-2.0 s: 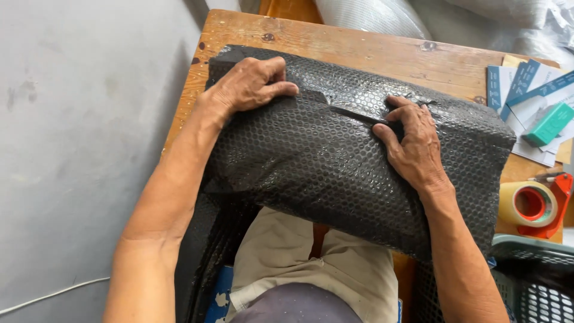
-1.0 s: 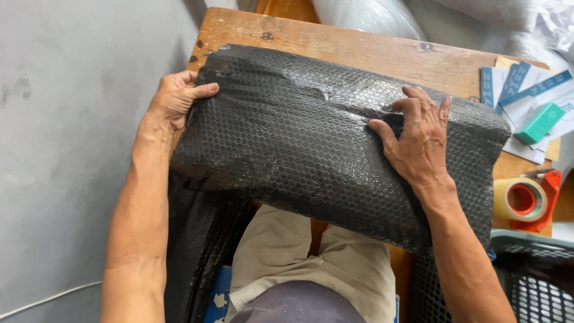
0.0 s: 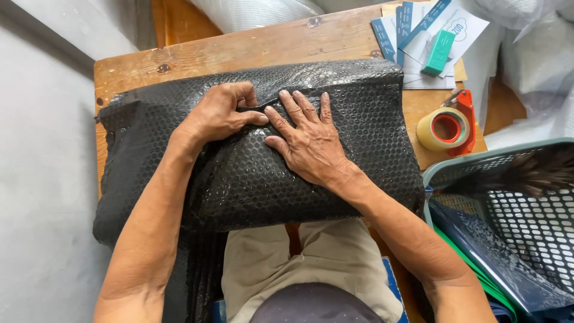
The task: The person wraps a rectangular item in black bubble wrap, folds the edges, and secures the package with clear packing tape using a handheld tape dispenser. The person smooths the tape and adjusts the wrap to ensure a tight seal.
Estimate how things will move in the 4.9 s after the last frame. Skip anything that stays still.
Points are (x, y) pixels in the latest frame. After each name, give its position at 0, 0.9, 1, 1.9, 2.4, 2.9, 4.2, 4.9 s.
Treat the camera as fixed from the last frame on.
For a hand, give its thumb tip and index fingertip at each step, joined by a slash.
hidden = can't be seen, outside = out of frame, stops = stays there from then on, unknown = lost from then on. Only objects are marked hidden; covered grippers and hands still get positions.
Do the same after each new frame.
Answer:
black bubble-wrapped package: (260, 148) (258, 149) (255, 150) (249, 157) (244, 156) (239, 154) (236, 161) (240, 164)
red tape dispenser with clear tape: (450, 127) (450, 127) (450, 127) (464, 84) (263, 104) (258, 105) (227, 127) (219, 133)
left hand: (266, 121)/(256, 109) (263, 94)/(260, 77) (293, 130)/(282, 91) (251, 109)/(264, 75) (185, 87)/(237, 64) (214, 80)/(223, 78) (186, 108)/(170, 97) (128, 117)/(112, 110)
right hand: (264, 140)/(267, 108) (257, 156)/(268, 109) (262, 153)/(271, 106) (463, 93)/(486, 77) (302, 107)/(280, 68) (301, 111)/(275, 76) (270, 114)/(241, 96) (263, 123)/(230, 100)

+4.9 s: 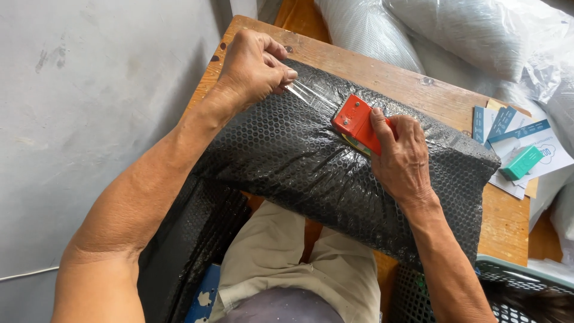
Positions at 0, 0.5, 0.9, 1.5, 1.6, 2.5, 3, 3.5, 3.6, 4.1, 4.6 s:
black bubble-wrapped package: (343, 160) (344, 160) (352, 160) (355, 161) (355, 162) (351, 159) (347, 155) (362, 164) (358, 162) (353, 159) (344, 156)
red tape dispenser with clear tape: (358, 127) (352, 126) (352, 120) (354, 112) (354, 114) (440, 128) (512, 216) (512, 222) stops
strip of clear tape: (311, 97) (311, 92) hidden hidden hidden (338, 31) (331, 14) (377, 16) (374, 41) (373, 56) (379, 79)
left hand: (299, 76)/(290, 64) (298, 72)/(292, 57) (327, 88)/(336, 58) (406, 116)/(393, 101) (405, 122)/(396, 110) (382, 110)/(346, 52) (381, 112)/(354, 37) (388, 99)/(366, 37) (383, 94)/(358, 33) (370, 83)/(344, 30) (383, 113)/(374, 110)
right hand: (378, 138)/(379, 108) (368, 132)/(366, 104) (367, 131)/(362, 105) (356, 124)/(368, 99) (354, 126)/(361, 101) (450, 144)/(468, 109) (506, 228)/(510, 216) (514, 121)/(523, 113) (454, 95)/(448, 92) (387, 48)/(390, 56) (468, 79)/(467, 81)

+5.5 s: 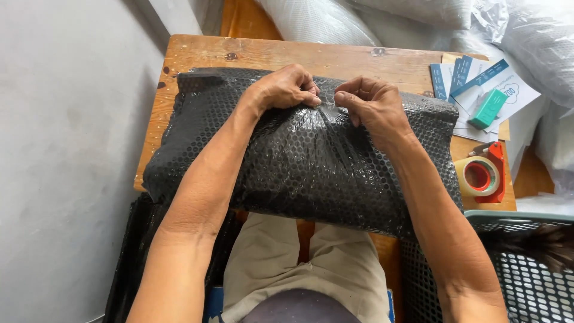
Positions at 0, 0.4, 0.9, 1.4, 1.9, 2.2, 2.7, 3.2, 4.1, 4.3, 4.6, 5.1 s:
strip of clear tape: (329, 101) (324, 99) (320, 103) (322, 103) (327, 102) (322, 106) (317, 102) (313, 98) (318, 103) stops
left hand: (316, 106)/(313, 105) (317, 104)/(313, 104) (317, 103)/(312, 104) (317, 103)/(313, 102) (326, 103)/(312, 108) (319, 112)/(312, 104) (317, 111)/(305, 87) (308, 92)/(305, 80) (311, 95)/(321, 92) (310, 98)/(321, 94) (311, 94)/(321, 91) (322, 110)/(323, 92)
right hand: (335, 94)/(338, 89) (324, 96)/(329, 89) (323, 107)/(327, 95) (324, 113)/(333, 100) (322, 112)/(336, 92) (319, 112)/(351, 84) (308, 127)/(314, 96) (310, 92)/(337, 74) (300, 111)/(312, 97) (279, 161)/(294, 132) (299, 143)/(320, 114) (299, 144)/(322, 106)

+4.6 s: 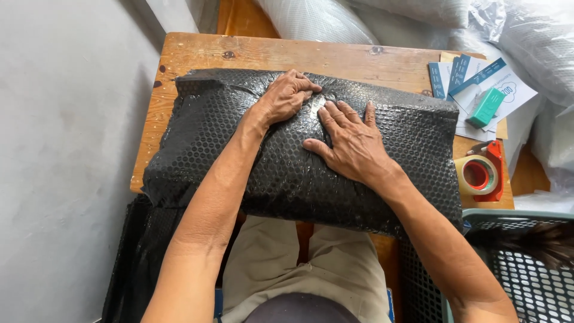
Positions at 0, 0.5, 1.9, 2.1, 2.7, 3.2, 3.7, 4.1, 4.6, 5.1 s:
black bubble-wrapped package: (307, 150) (306, 149) (307, 150) (303, 151) (291, 148) (301, 147) (295, 144) (295, 142) (298, 126) (308, 125)
left hand: (312, 94)/(321, 91) (323, 110)/(324, 92) (330, 105)/(318, 72) (319, 85)/(304, 69) (230, 134)/(211, 146) (345, 246)/(338, 226) (311, 204)/(301, 170) (285, 227)/(261, 188) (264, 186)/(249, 141) (345, 163)/(339, 109)
right hand: (300, 143)/(322, 114) (301, 145)/(323, 107) (314, 130)/(329, 98) (327, 136)/(359, 97) (364, 107)/(377, 87) (268, 90)/(267, 63) (303, 175)/(304, 150) (295, 186)/(296, 156) (319, 163)/(340, 127) (491, 164)/(495, 151)

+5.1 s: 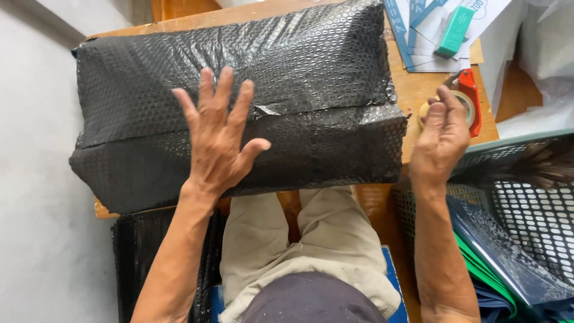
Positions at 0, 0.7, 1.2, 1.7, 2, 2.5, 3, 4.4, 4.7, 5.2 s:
red tape dispenser with clear tape: (457, 106) (461, 118) (429, 199) (387, 218) (393, 226) (382, 223) (385, 181) (464, 110) (469, 108) (469, 108)
strip of clear tape: hidden hidden hidden hidden (349, 207) (347, 203) hidden (407, 153) (426, 173) (443, 175)
left hand: (272, 146)/(250, 86) (384, 130)/(385, 98) (389, 171)/(396, 173) (355, 198)/(347, 181) (336, 193)/(332, 181) (340, 197)/(335, 167) (366, 184)/(375, 157) (382, 130)/(378, 104) (423, 143)/(419, 122) (424, 95)/(410, 31)
right hand: (438, 104)/(443, 87) (477, 130)/(487, 103) (451, 206)/(452, 189) (407, 223)/(380, 206) (411, 232)/(390, 215) (406, 231)/(376, 212) (408, 193)/(381, 165) (467, 99)/(486, 85) (416, 168)/(414, 142) (454, 160)/(471, 145)

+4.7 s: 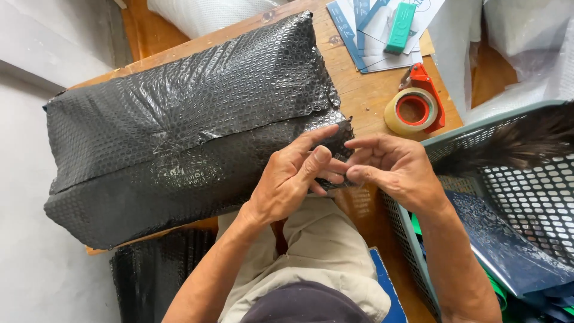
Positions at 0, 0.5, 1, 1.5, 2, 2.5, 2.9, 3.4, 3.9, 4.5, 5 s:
strip of clear tape: (353, 176) (376, 175) (365, 83) (357, 91) (347, 104) (330, 103) (327, 106) (325, 107) stops
left hand: (325, 151)/(338, 128) (324, 105)/(296, 49) (335, 156)/(318, 114) (329, 72)/(349, 67) (316, 94)/(334, 95) (324, 92)/(340, 93) (327, 94)/(342, 90) (347, 104)/(339, 89) (326, 102)/(345, 91) (326, 103)/(334, 90) (387, 63)/(374, 23)
right hand: (350, 172)/(347, 147) (384, 159)/(397, 142) (383, 95)/(377, 89) (370, 101)/(377, 86) (371, 108)/(376, 95) (354, 111)/(361, 97) (347, 112)/(359, 102) (345, 113)/(357, 103) (353, 118)/(351, 110) (347, 107)/(370, 76) (323, 95)/(354, 60)

